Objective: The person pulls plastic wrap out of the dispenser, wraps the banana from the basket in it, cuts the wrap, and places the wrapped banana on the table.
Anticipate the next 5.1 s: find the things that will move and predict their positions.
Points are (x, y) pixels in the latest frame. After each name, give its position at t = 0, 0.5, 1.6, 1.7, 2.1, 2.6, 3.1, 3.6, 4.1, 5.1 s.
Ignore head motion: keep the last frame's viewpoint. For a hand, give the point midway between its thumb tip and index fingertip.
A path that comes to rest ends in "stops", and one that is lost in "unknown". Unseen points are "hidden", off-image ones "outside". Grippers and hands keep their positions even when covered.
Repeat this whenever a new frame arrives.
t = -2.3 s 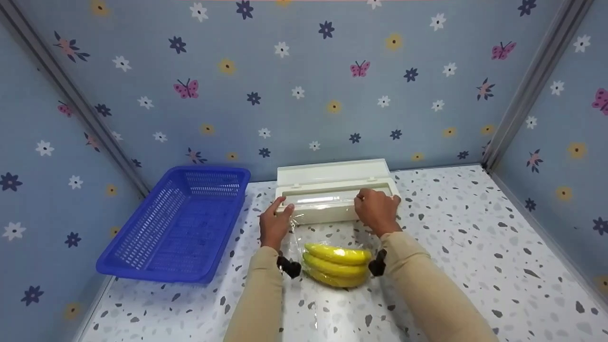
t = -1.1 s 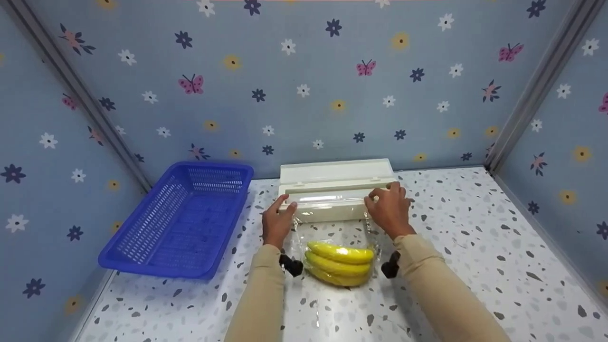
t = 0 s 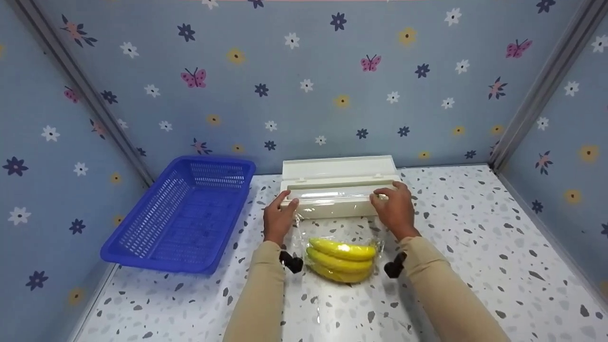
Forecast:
clear plastic wrap sheet: (339, 228) (339, 228) (339, 228) (339, 228) (339, 228) (339, 228) (341, 228) (343, 229) (342, 233) (345, 246)
left hand: (287, 190) (286, 190) (286, 190) (286, 190) (287, 191) (286, 190) (282, 201) (290, 203) (287, 201) (301, 217)
right hand: (366, 190) (377, 188) (386, 186) (388, 186) (389, 187) (382, 188) (387, 197) (381, 196) (383, 198) (386, 220)

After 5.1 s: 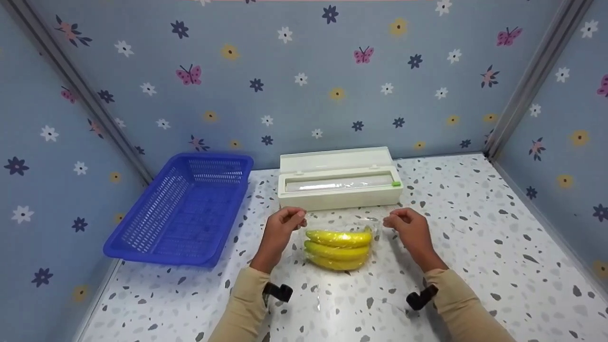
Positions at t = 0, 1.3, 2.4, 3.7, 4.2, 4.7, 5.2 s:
bunch of yellow bananas: (338, 249) (341, 250) (341, 243) (342, 237) stops
left hand: (299, 209) (319, 237) (322, 235) (329, 226) stops
right hand: (383, 210) (387, 211) (389, 209) (364, 215) (367, 217) (367, 222) (361, 223)

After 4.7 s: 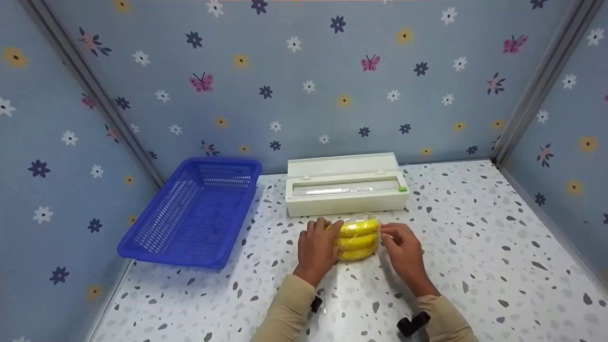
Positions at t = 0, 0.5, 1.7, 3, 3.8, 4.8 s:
right hand: (373, 227) (367, 227) (368, 225) (353, 204) (353, 215) (354, 217)

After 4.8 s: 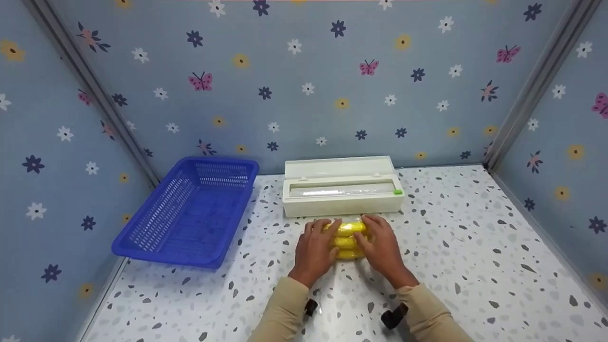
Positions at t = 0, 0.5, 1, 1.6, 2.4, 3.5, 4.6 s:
left hand: (332, 228) (326, 228) (320, 232) (319, 234) (315, 243) (311, 246) unknown
right hand: (351, 219) (354, 220) (359, 222) (363, 225) (364, 234) (362, 240) unknown

